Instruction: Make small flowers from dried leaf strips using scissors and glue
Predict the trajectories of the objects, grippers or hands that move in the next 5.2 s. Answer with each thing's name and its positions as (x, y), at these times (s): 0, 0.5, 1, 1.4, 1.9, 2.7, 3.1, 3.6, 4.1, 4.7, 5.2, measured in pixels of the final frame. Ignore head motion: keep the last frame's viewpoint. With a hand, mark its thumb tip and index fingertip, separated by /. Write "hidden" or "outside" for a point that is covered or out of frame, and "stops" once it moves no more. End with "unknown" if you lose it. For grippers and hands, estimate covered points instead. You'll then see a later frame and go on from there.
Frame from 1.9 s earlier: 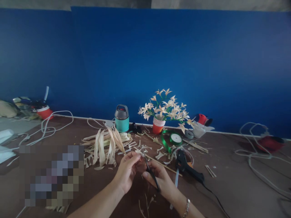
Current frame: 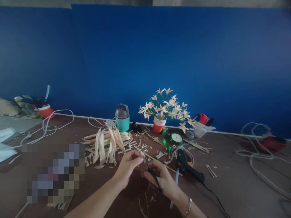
black-handled scissors: (151, 171) (151, 171) (151, 171) (152, 172) (152, 170) (150, 171) (150, 171) (150, 171) (150, 171) (156, 160) (157, 159)
small dried leaf petal: (143, 156) (143, 156) (143, 157) (143, 157) (141, 155) (142, 156) (142, 156) (142, 157) (142, 158) (141, 154) (139, 148)
left hand: (145, 159)/(141, 160) (144, 159)/(140, 160) (144, 159)/(141, 159) (143, 159)/(141, 160) (142, 156)/(140, 157) (144, 158)/(140, 159) (144, 158)/(140, 159) (144, 158)/(140, 159) (143, 158)/(140, 160) (142, 157)/(141, 156) (139, 151)/(138, 151)
right hand: (142, 174)/(146, 172) (141, 176)/(146, 172) (141, 177)/(146, 172) (142, 173)/(147, 171) (145, 170)/(148, 167) (142, 175)/(145, 172) (142, 174)/(145, 173) (142, 175)/(145, 174) (141, 176)/(146, 175) (155, 162)/(155, 160) (157, 159)/(153, 150)

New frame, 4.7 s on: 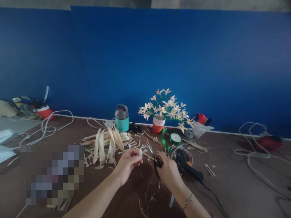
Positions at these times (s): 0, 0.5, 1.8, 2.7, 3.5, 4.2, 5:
black-handled scissors: (155, 160) (156, 159) (146, 171) (146, 171) (146, 171) (155, 157) (146, 169)
left hand: (142, 157)/(140, 156) (139, 151)/(138, 151) (140, 154)/(138, 156) (140, 153)/(138, 157) (140, 154)/(137, 158) (142, 156)/(142, 151) (140, 155)/(138, 157)
right hand: (154, 162)/(154, 159) (156, 159)/(153, 150) (138, 174)/(140, 172) (138, 173)/(142, 175) (138, 173)/(141, 174) (155, 160)/(156, 154) (139, 171)/(140, 169)

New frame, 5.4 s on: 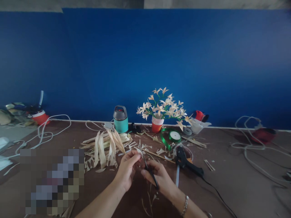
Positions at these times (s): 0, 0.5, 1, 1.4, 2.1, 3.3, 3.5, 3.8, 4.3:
black-handled scissors: (148, 169) (148, 168) (149, 168) (149, 168) (151, 168) (157, 157) (157, 157) (157, 155) (153, 158)
small dried leaf petal: (138, 151) (138, 150) (139, 151) (139, 152) (140, 153) (141, 155) (149, 165) (149, 175) (149, 175)
left hand: (141, 155)/(138, 158) (141, 155)/(139, 158) (142, 155)/(140, 156) (142, 155)/(139, 158) (142, 155)/(140, 156) (142, 155)/(141, 160) (147, 165)/(148, 168) (135, 157)/(140, 155) (136, 155)/(137, 156)
right hand: (140, 173)/(143, 171) (140, 174)/(144, 172) (140, 173)/(145, 174) (141, 173)/(145, 174) (142, 173)/(145, 174) (155, 161)/(157, 158) (157, 161)/(158, 155) (155, 161)/(158, 154) (154, 158)/(152, 151)

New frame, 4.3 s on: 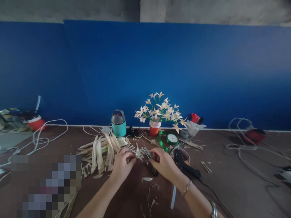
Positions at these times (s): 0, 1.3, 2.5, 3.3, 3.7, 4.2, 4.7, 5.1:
black hot glue gun: (182, 164) (182, 164) (182, 164) (180, 155) (159, 166) (154, 171) stops
small dried leaf flower: (139, 154) (145, 164) (152, 176) (139, 152) stops
left hand: (135, 158)/(136, 160) (141, 167)/(144, 164) (150, 175)/(150, 179) (142, 158)/(141, 162) (141, 158)/(139, 159) (142, 160)/(140, 163) stops
right hand: (152, 162)/(150, 154) (154, 164)/(150, 161) (151, 169)/(152, 169) (185, 163)/(181, 155) (155, 166)/(158, 170) (155, 175)/(155, 176) stops

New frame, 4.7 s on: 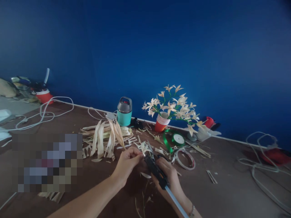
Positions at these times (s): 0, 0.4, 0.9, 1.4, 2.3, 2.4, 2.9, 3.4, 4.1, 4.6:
black hot glue gun: (156, 171) (156, 171) (156, 171) (156, 171) (156, 171) (156, 171) (163, 164) (170, 161) (190, 167) (190, 167)
small dried leaf flower: (144, 148) (143, 147) (144, 148) (144, 148) (144, 148) (144, 148) (148, 157) (140, 144) stops
left hand: (146, 155)/(140, 158) (145, 155)/(141, 159) (144, 155)/(142, 159) (144, 155)/(142, 159) (144, 155)/(142, 159) (144, 155)/(142, 159) (144, 157)/(146, 160) (139, 148)/(139, 149) stops
right hand: (155, 173)/(156, 176) (154, 173)/(154, 174) (155, 172)/(156, 176) (154, 173)/(157, 176) (155, 173)/(156, 176) (155, 173)/(156, 175) (154, 168)/(156, 172) (180, 174)/(171, 163) (166, 169)/(159, 166) (150, 179)/(144, 179)

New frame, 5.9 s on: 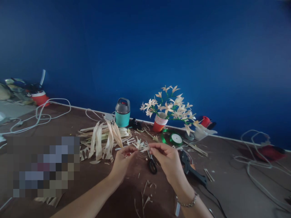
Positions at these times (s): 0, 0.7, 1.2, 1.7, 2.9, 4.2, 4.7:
small dried leaf flower: (139, 145) (140, 146) (142, 148) (142, 148) (144, 155) stops
left hand: (139, 152)/(136, 153) (140, 154)/(137, 155) (142, 155)/(139, 158) (142, 156)/(140, 159) (141, 157)/(141, 161) (139, 155)/(141, 157) (141, 157)/(141, 157)
right hand: (150, 148)/(148, 146) (150, 151)/(145, 150) (150, 150)/(144, 149) (150, 150)/(144, 149) (143, 158)/(148, 161) (146, 154)/(144, 149) (145, 158)/(143, 149)

